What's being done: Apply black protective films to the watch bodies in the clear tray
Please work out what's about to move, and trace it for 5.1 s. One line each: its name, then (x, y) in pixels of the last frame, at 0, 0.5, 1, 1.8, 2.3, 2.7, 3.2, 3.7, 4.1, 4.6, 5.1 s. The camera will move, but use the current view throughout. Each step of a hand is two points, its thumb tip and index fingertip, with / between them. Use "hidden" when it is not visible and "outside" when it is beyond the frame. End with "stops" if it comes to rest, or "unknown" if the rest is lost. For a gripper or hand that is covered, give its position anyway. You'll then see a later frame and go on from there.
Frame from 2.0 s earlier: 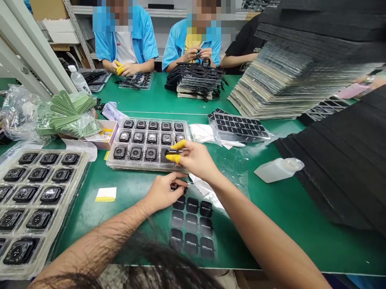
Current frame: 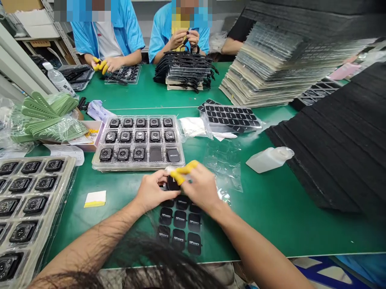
black watch body: (173, 183) (173, 183) (178, 191) (180, 194) (182, 195) (176, 189) (175, 186) (175, 186) (175, 185) (172, 183) (173, 181)
white wiping cloth: (171, 171) (209, 164) (212, 165) stops
clear sheet of black films: (180, 219) (180, 219) (180, 219) (191, 211) (194, 211) (191, 204) (183, 210) stops
left hand: (178, 193)/(175, 179) (179, 191)/(175, 177) (180, 198)/(183, 189) (182, 199)/(185, 189) (183, 201)/(185, 187) (180, 196)/(180, 179) (179, 195)/(179, 177) (179, 195)/(179, 177) (180, 195)/(179, 177) (177, 191)/(176, 175) (177, 189)/(174, 174)
right hand: (180, 173)/(179, 176) (200, 162)/(199, 161) (188, 178)/(181, 176) (190, 177)/(184, 176) (191, 173)/(187, 174) (184, 174)/(185, 175) (174, 183)/(180, 178) (174, 183)/(180, 178) (174, 182)/(181, 176) (173, 183)/(178, 179) (177, 179)/(183, 175)

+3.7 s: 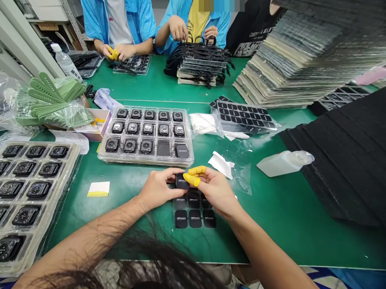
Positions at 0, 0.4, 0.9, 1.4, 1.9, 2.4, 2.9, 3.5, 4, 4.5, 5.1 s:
black watch body: (181, 181) (181, 181) (179, 178) (179, 177) (180, 180) (180, 179) (181, 180) (183, 182) (188, 170) (176, 159) (164, 147)
black watch body: (147, 146) (147, 146) (147, 146) (147, 146) (147, 146) (147, 146) (147, 146) (147, 146) (147, 146) (146, 147) (177, 174)
black protective film with logo: (182, 181) (182, 180) (179, 177) (186, 176) (181, 179) (182, 179) (181, 180) (183, 181) (188, 169) (176, 158) (164, 147)
right hand: (182, 178)/(188, 174) (181, 178)/(188, 172) (180, 179)/(184, 176) (186, 174)/(191, 172) (182, 178)/(188, 176) (181, 178)/(187, 176) (180, 177)/(186, 174) (179, 179)/(183, 179) (184, 166)/(190, 163) (147, 150)/(151, 144) (180, 176)/(183, 170)

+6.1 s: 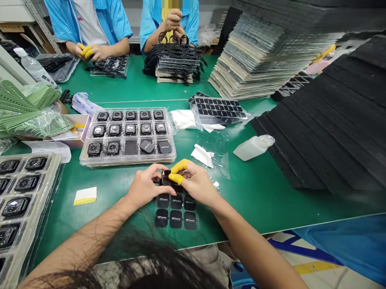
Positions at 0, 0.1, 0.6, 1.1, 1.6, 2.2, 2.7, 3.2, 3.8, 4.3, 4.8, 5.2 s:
black watch body: (168, 178) (168, 179) (164, 181) (162, 184) (162, 182) (164, 185) (165, 185) (164, 183) (156, 156) (142, 152) (131, 148) (131, 148)
black watch body: (113, 148) (113, 148) (113, 148) (113, 148) (113, 148) (113, 148) (113, 148) (113, 148) (113, 148) (113, 151) (159, 175) (162, 185)
white wiping cloth: (203, 155) (203, 155) (207, 155) (162, 177) (201, 155) stops
black protective film with logo: (191, 186) (191, 186) (191, 186) (190, 183) (188, 179) (166, 184) (166, 184) (165, 183) (157, 155) (143, 151) (131, 147) (131, 147)
left hand: (177, 190)/(168, 173) (177, 192)/(169, 174) (172, 192)/(162, 175) (169, 194)/(161, 179) (168, 189)/(159, 176) (168, 194)/(165, 177) (169, 193)/(165, 178) (168, 193)/(164, 178) (169, 192)/(161, 173) (167, 192)/(161, 175) (170, 194)/(161, 169) (167, 194)/(165, 177)
right hand: (170, 172)/(174, 173) (189, 164)/(190, 164) (201, 155)/(204, 158) (171, 171)/(169, 173) (188, 174)/(188, 175) (159, 178)/(166, 175) (161, 180)/(166, 176) (165, 174)/(169, 171) (152, 152)/(156, 148) (115, 153)/(119, 145) (161, 183)/(163, 174) (167, 180)/(163, 180)

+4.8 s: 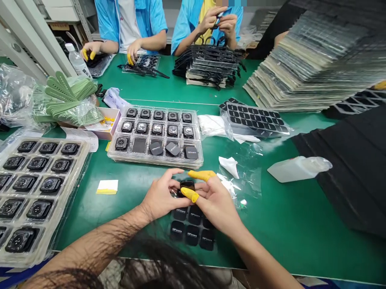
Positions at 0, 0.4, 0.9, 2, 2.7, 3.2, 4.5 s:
black watch body: (184, 179) (187, 191) (188, 186) (187, 184) (185, 183) (184, 182) (185, 186)
white wiping cloth: (229, 166) (229, 166) (229, 162) (214, 166) stops
clear sheet of black films: (194, 218) (194, 218) (194, 218) (194, 218) (204, 205) (195, 206) (195, 206)
black protective film with logo: hidden hidden hidden hidden (198, 187) (195, 184) (187, 185)
left hand: (193, 202)/(184, 173) (189, 200)/(188, 182) (191, 197)/(186, 180) (188, 194)/(184, 178) (191, 193)/(182, 174) (186, 190)/(183, 175) (185, 193)/(187, 176)
right hand: (186, 189)/(189, 179) (191, 186)/(188, 185) (239, 166)/(241, 165) (204, 183)/(203, 173) (207, 184)/(206, 188) (198, 182)/(197, 175) (186, 182)/(191, 178)

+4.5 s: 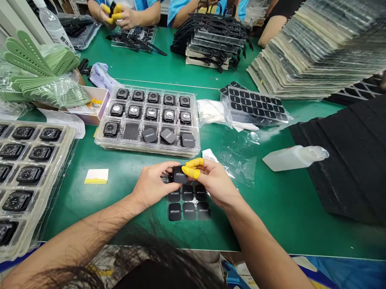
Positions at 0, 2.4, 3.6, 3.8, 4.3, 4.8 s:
black watch body: (179, 175) (129, 131) stops
black watch body: (111, 128) (175, 173) (170, 175) (169, 178) (169, 175) (194, 182)
white wiping cloth: (209, 155) (209, 155) (176, 170) (175, 176) (173, 171) (215, 151)
clear sheet of black films: (188, 196) (188, 196) (188, 196) (188, 196) (188, 196) (200, 199)
black protective film with logo: (180, 174) (129, 130) stops
left hand: (178, 182)/(181, 165) (183, 184)/(177, 158) (179, 183)/(179, 166) (177, 185)/(179, 168) (179, 182)/(178, 165) (181, 189)/(198, 188)

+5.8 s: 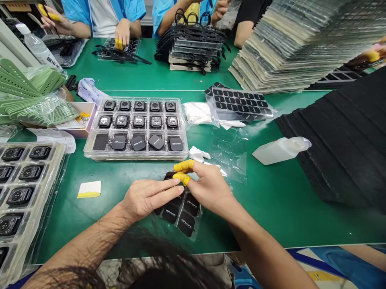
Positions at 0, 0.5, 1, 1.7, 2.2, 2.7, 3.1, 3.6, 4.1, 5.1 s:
black watch body: (175, 187) (173, 187) (178, 192) (164, 175) (164, 179) (168, 178) stops
clear sheet of black films: (180, 208) (187, 210) (184, 198) (180, 181) (174, 176) (185, 188) (181, 191) (176, 195) stops
black protective film with logo: (171, 177) (174, 174) (179, 172) (166, 153) (165, 153) (179, 168) (199, 164) (171, 177) stops
left hand: (165, 192)/(182, 190) (176, 194)/(178, 180) (175, 197)/(183, 189) (173, 184)/(164, 166) (169, 183)/(166, 171) (175, 196)/(183, 191) (174, 186)/(172, 170) stops
right hand: (180, 175)/(174, 175) (182, 171)/(181, 175) (196, 153)/(197, 150) (193, 166)/(196, 153) (203, 154)/(203, 142) (181, 169)/(183, 169) (204, 163)/(202, 167) (170, 178)/(176, 177) (168, 178)/(177, 179) (168, 178)/(180, 180)

